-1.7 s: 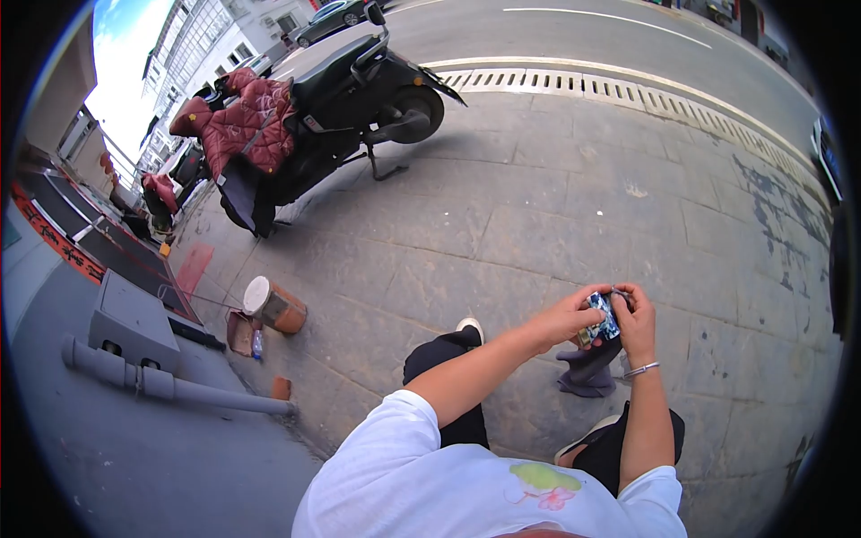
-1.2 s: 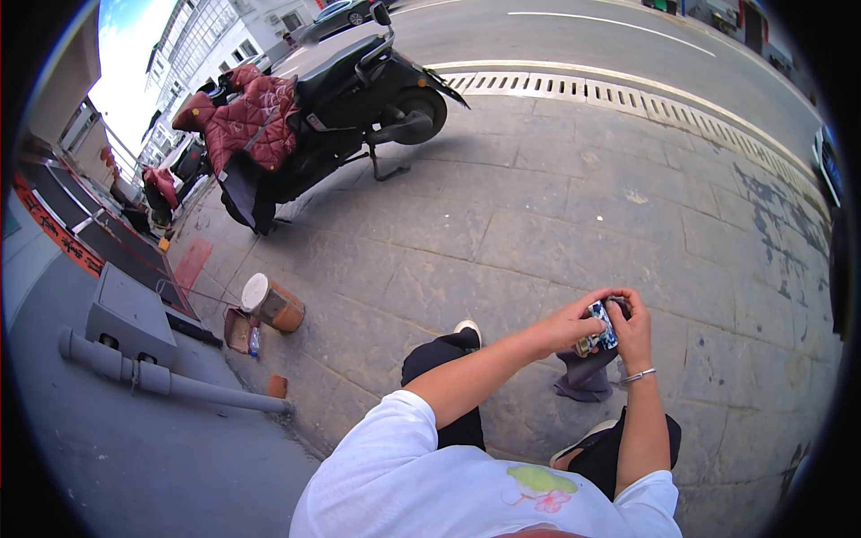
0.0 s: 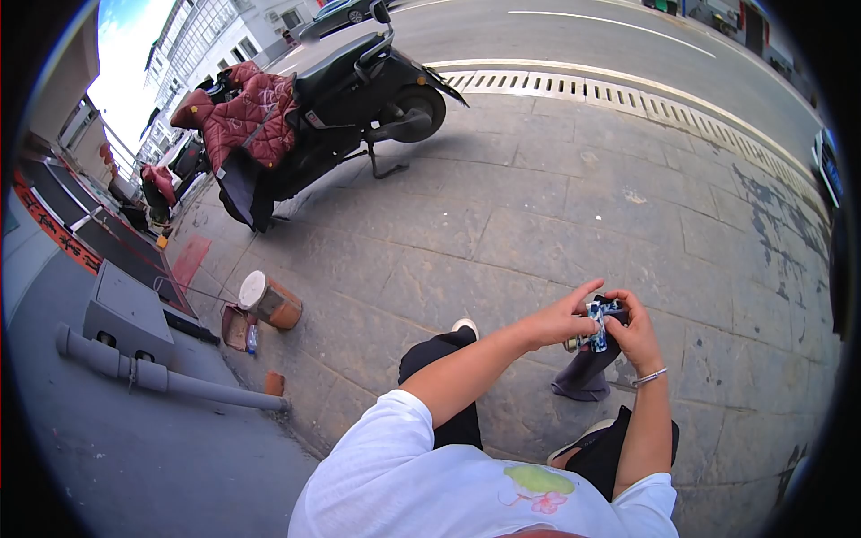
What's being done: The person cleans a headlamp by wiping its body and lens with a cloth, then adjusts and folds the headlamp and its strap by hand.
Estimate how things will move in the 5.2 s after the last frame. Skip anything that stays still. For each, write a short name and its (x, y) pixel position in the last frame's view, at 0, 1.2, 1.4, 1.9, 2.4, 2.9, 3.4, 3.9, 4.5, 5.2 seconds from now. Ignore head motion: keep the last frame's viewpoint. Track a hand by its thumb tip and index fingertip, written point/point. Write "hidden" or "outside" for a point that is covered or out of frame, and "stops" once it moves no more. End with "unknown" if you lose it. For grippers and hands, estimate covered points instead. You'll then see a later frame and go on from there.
blue camouflage headlamp: (593, 325) (588, 289) (591, 288) (591, 309) (590, 319) (589, 316) (588, 309) (594, 317) (594, 325) (590, 325)
purple-gray cloth: (588, 369) (620, 336) (629, 329) (598, 360) (602, 362) (602, 362) (621, 334) (582, 365) (569, 372) (567, 372)
left hand: (594, 332)/(598, 286) (575, 275)/(592, 266) (577, 276)/(594, 267) (596, 296)/(595, 275) (594, 293)/(595, 275) (588, 287)/(592, 272) (584, 276)/(595, 269) (588, 285)/(597, 273) (594, 294)/(601, 282) (590, 292)/(600, 288)
right hand: (605, 316)/(607, 300) (650, 294)/(644, 288) (667, 295)/(663, 282) (611, 310)/(617, 292) (611, 314)/(615, 294) (612, 316)/(612, 297) (660, 292)/(662, 284) (613, 307)/(620, 299) (612, 308)/(622, 295) (607, 310)/(616, 298)

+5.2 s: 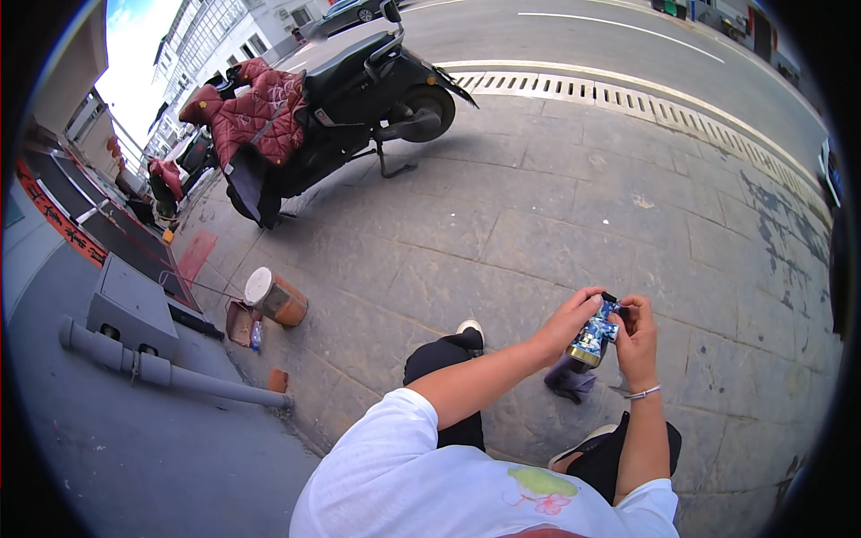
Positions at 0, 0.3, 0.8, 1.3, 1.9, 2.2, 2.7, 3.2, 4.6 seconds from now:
blue camouflage headlamp: (596, 331) (598, 331) (595, 326) (599, 340) (601, 340) (598, 337) (599, 333) (598, 335) (629, 327)
left hand: (597, 298)/(607, 293) (600, 298)/(609, 293) (596, 293)/(607, 289) (602, 307)/(612, 296) (604, 308)/(613, 290) (603, 306)/(611, 290) (600, 302)/(607, 287) (602, 306)/(608, 288) (508, 374)/(596, 352)
right hand: (613, 316)/(622, 304) (615, 314)/(624, 302) (615, 318)/(621, 300) (616, 318)/(622, 302) (619, 319)/(626, 300) (618, 317)/(623, 297) (615, 320)/(624, 296) (615, 325)/(624, 300) (644, 310)/(649, 294)

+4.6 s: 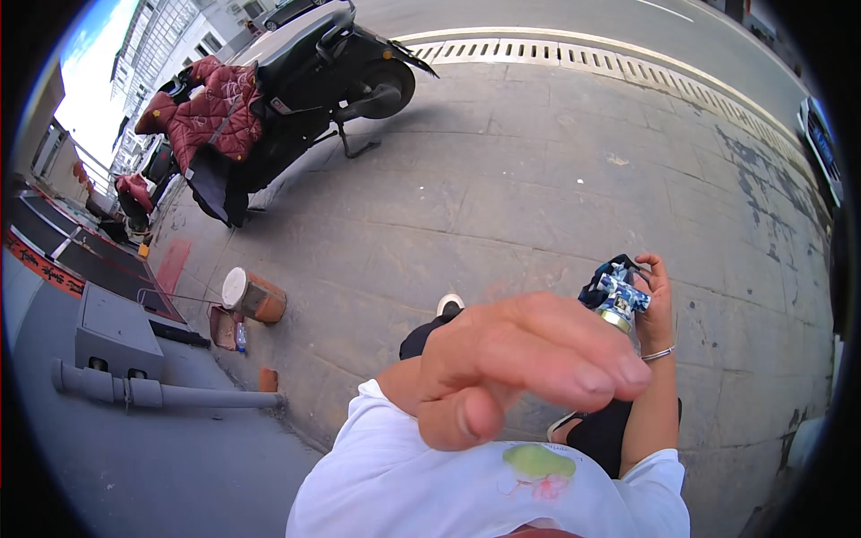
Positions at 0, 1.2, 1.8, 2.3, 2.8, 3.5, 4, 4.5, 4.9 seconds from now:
blue camouflage headlamp: (618, 293) hidden (608, 307) (619, 323) (608, 298) (596, 273) (608, 284) (597, 275) (601, 278)
purple-gray cloth: hidden hidden (619, 365) (612, 396) (577, 380) (543, 363) (551, 371) (554, 357) (555, 364)

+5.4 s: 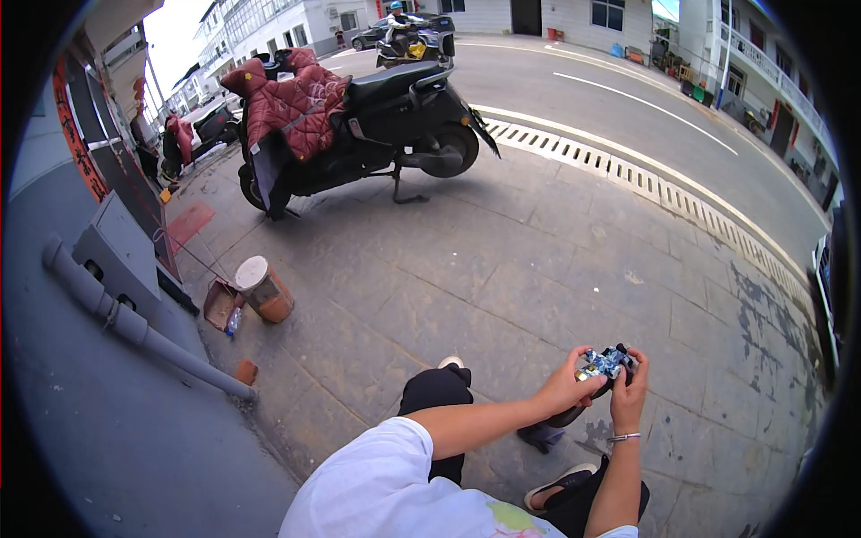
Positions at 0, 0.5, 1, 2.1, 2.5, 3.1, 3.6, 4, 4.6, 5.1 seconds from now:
blue camouflage headlamp: (605, 366) (602, 367) (602, 371) (605, 377) (597, 371) (590, 358) (590, 375) stops
purple-gray cloth: (546, 430) (566, 420) (552, 426) (618, 406) (595, 421) (627, 392) (609, 407) (595, 415) stops
left hand: (602, 379)/(591, 351) (603, 382)/(591, 355) (600, 387)/(590, 353) (595, 387)/(606, 351) (598, 376)/(598, 341) (590, 368)/(591, 355) (599, 394)/(603, 378) (592, 397)/(597, 385) stops
right hand: (623, 366)/(631, 351) (622, 368)/(629, 355) (620, 365)/(625, 356) (644, 375)/(641, 374) (610, 377)/(617, 376) (671, 370)/(672, 365) (614, 383)/(621, 373) (598, 389)/(605, 376) (600, 379)/(605, 371) (603, 379)/(608, 369)

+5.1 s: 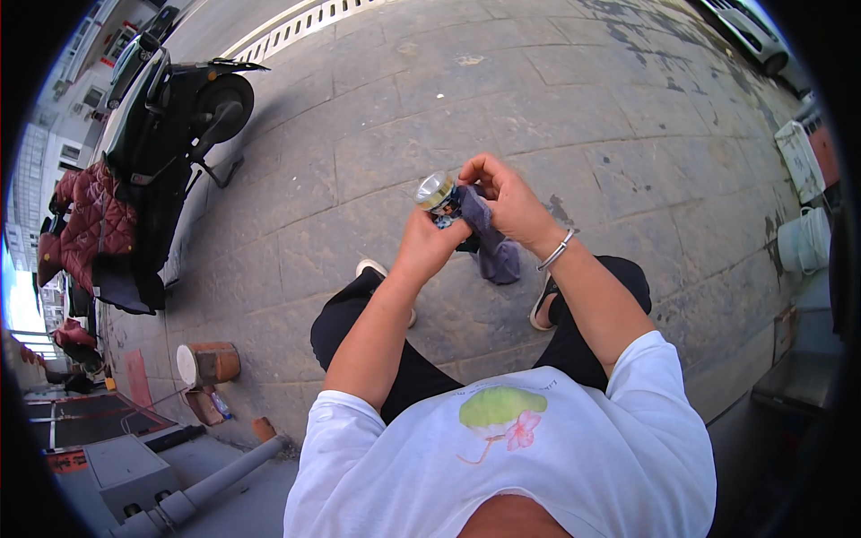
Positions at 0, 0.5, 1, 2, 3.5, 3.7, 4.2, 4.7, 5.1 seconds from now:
blue camouflage headlamp: (441, 202) (441, 195) (445, 199) (453, 197) (447, 186) (466, 154) (460, 160) (487, 141) (484, 142)
purple-gray cloth: (490, 238) (490, 224) (490, 234) (461, 272) (464, 256) (471, 245) (466, 237) (478, 229) (478, 229)
left hand: (474, 220)/(469, 203) (466, 214)/(455, 194) (471, 223)/(456, 196) (447, 223)/(431, 197) (450, 215)/(425, 172) (459, 215)/(438, 176) (580, 326)/(584, 315) (571, 334)/(580, 310) (570, 315)/(580, 277)
right hand: (465, 196)/(462, 180) (472, 177)/(469, 167) (466, 198)/(464, 172) (454, 216)/(457, 164) (472, 193)/(468, 151) (485, 169)/(488, 134) (486, 157)/(493, 133) (517, 138)/(523, 120) (516, 139)/(519, 122)

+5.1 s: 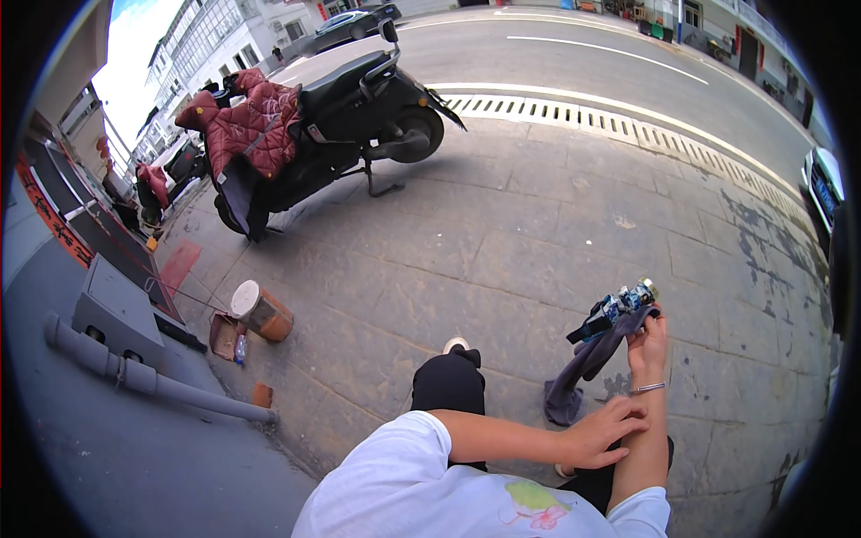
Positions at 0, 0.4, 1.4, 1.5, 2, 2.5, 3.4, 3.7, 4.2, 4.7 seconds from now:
blue camouflage headlamp: (624, 304) (623, 303) (591, 309) (591, 310) (572, 310) (569, 325) (567, 335) (570, 337) (574, 334) (584, 317)
left hand: (623, 450)/(646, 424) (622, 445)/(644, 421) (583, 315)/(583, 306) (574, 311)/(580, 305) (556, 298)/(567, 298) (556, 304)/(568, 309) (561, 318)/(566, 320) (564, 321)/(569, 323) (564, 314)/(581, 324) (569, 306)/(575, 313)
right hand: (646, 313)/(654, 301) (646, 312)/(654, 301) (604, 330)/(608, 315) (602, 332)/(606, 316) (620, 321)/(619, 312) (580, 342)/(592, 325) (581, 341)/(590, 326) (587, 341)/(593, 328) (598, 329)/(600, 322) (621, 318)/(606, 308)

